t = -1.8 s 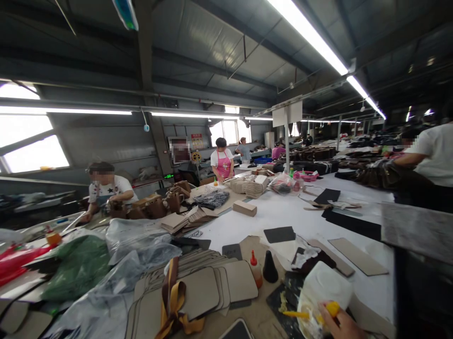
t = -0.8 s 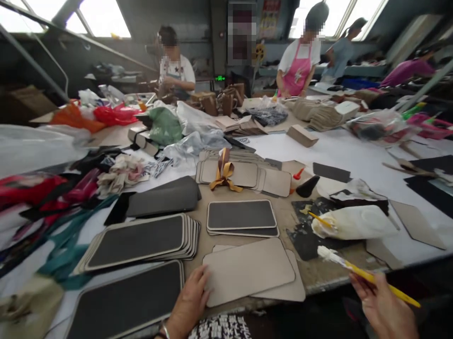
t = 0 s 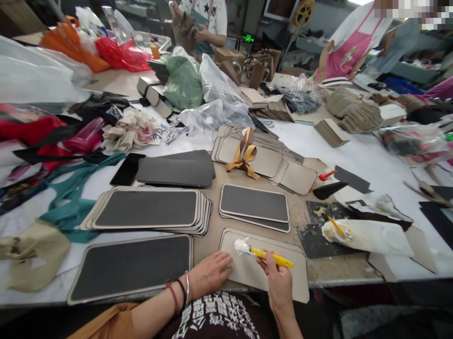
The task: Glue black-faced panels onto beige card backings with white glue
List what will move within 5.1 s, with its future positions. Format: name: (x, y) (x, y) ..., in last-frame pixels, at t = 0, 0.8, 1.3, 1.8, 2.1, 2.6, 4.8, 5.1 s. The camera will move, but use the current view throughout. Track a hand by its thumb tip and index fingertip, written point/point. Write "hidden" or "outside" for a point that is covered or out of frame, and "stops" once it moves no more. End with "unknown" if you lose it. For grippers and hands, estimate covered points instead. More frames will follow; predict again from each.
yellow-handled glue brush: (265, 254) (318, 275) (271, 284) (261, 287) (281, 292) (322, 291) (267, 233) (218, 189)
left hand: (226, 276)/(232, 271) (221, 273)/(229, 272) (224, 274)/(233, 270) (215, 272)/(222, 271) (211, 272)/(222, 270) (212, 275)/(223, 270) (172, 223)/(171, 207) (173, 224)/(172, 208)
right hand: (269, 252)/(266, 251) (322, 275)/(317, 274) (271, 286)/(266, 279) (265, 288)/(262, 284) (283, 291)/(279, 287) (328, 290)/(321, 288) (256, 230)/(259, 233) (215, 192)/(216, 192)

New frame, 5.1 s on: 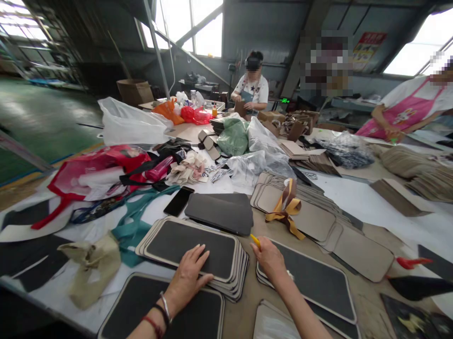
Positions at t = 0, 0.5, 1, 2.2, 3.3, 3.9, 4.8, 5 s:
yellow-handled glue brush: (258, 243) (252, 227) (245, 229) (246, 225) (320, 280) outside outside outside
black panel sheet: (219, 213) (216, 208) (208, 205) (212, 212) (249, 222) (303, 325) outside outside
left hand: (207, 274)/(210, 253) (207, 253)/(212, 245) (224, 212)/(231, 219) (230, 220)/(230, 227) (252, 240)/(254, 246) (304, 331)/(303, 320) outside outside
right hand: (254, 245)/(255, 245) (248, 222)/(244, 225) (239, 227)/(239, 229) (235, 228)/(238, 230) (301, 267)/(293, 257) outside outside outside

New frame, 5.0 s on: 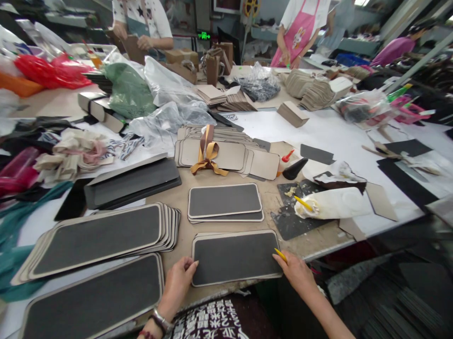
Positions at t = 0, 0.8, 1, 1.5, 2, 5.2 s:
beige card backing: (236, 258) (236, 258) (236, 258) (236, 258) (236, 260) (134, 249)
black panel sheet: (236, 258) (239, 256) (239, 256) (238, 256) (236, 259) (139, 247)
left hand: (198, 262)/(194, 271) (197, 261)/(194, 269) (195, 262)/(192, 265) (194, 261)/(190, 265) (197, 259)/(190, 264) (44, 277)/(54, 275)

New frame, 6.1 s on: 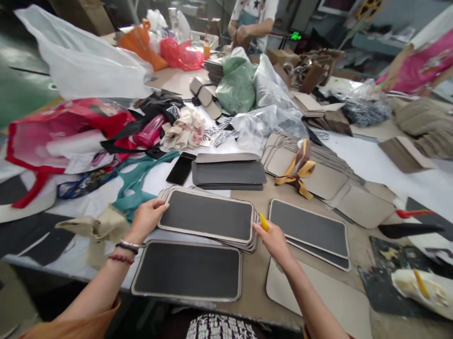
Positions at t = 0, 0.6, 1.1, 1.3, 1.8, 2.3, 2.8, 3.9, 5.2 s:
yellow-handled glue brush: (265, 224) (261, 254) (262, 252) (260, 251) (255, 250) (263, 252) (261, 243) (269, 229) (249, 277)
beige card backing: (207, 216) (208, 218) (208, 218) (208, 218) (206, 219) (209, 219) (206, 216) (225, 229) (189, 292)
black panel sheet: (207, 216) (208, 218) (208, 218) (208, 218) (207, 219) (210, 219) (207, 216) (225, 229) (190, 291)
bunch of black-faced beige cards: hidden hidden hidden hidden hidden hidden hidden (222, 232) (184, 290)
left hand: (168, 205)/(166, 206) (230, 245)/(233, 228) (237, 242)/(233, 226) (237, 244)/(233, 227) (239, 242)/(235, 227) (235, 238)/(235, 226) (228, 230)/(236, 223) (177, 223)/(176, 214) (135, 277)/(136, 278)
right hand: (255, 225)/(258, 233) (256, 247)/(252, 249) (261, 251)/(254, 252) (258, 250)/(251, 251) (254, 250)/(247, 239) (260, 243)/(252, 239) (255, 234)/(252, 239) (255, 228)/(253, 234) (233, 283)/(237, 293)

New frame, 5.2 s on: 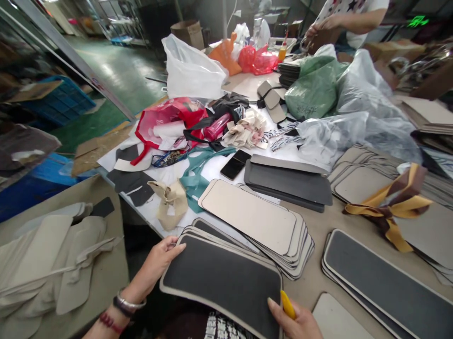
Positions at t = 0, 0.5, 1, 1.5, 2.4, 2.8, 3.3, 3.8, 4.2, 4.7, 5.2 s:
yellow-handled glue brush: (288, 305) (281, 302) (285, 301) outside outside outside outside outside outside outside outside
beige card backing: (222, 281) (225, 272) (227, 270) hidden hidden hidden hidden hidden hidden hidden hidden
black panel sheet: (222, 281) (226, 272) (226, 269) (229, 258) stops
left hand: (188, 243)/(185, 244) (196, 229)/(195, 230) (194, 229)/(191, 223) (286, 312)/(297, 308) outside outside outside outside outside outside outside
right hand: (268, 301)/(268, 313) (265, 294)/(265, 309) (276, 293)/(276, 309) outside outside outside outside outside outside outside outside

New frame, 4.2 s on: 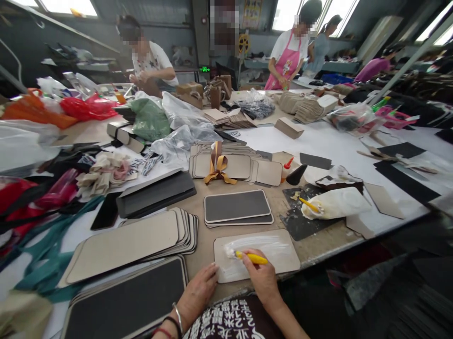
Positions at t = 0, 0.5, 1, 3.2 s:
yellow-handled glue brush: (247, 256) (240, 247) (301, 252) (290, 256)
left hand: (214, 280)/(220, 276) (216, 279)/(221, 278) (218, 278)/(220, 281) (150, 184)/(151, 187)
right hand: (245, 255)/(242, 255) (245, 243)/(244, 245) (295, 250)/(293, 249) (285, 251)/(283, 256)

